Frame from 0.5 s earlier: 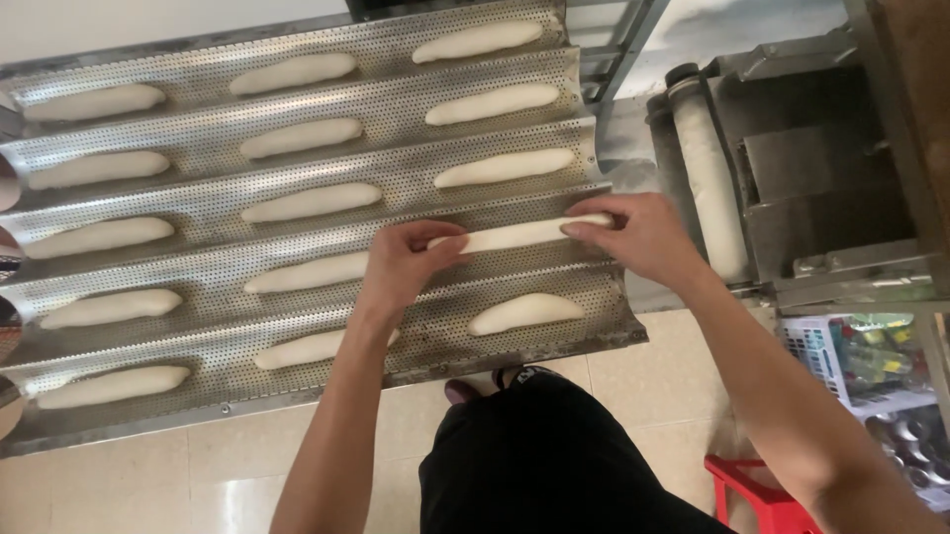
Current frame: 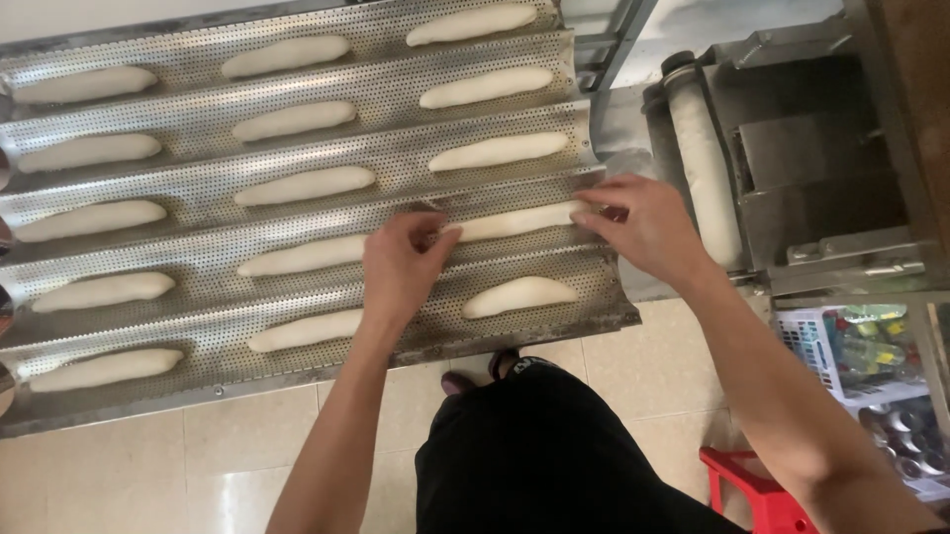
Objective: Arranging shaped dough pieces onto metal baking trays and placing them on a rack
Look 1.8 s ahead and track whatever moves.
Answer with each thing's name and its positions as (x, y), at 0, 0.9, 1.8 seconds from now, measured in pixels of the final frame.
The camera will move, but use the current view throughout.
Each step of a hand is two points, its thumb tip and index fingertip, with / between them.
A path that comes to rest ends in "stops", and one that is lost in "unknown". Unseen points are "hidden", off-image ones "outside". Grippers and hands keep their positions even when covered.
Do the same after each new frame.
left hand: (458, 230)/(446, 224) (512, 297)/(505, 278) (472, 319)/(466, 306)
right hand: (572, 221)/(572, 201) (548, 310)/(536, 271) (587, 311)/(573, 289)

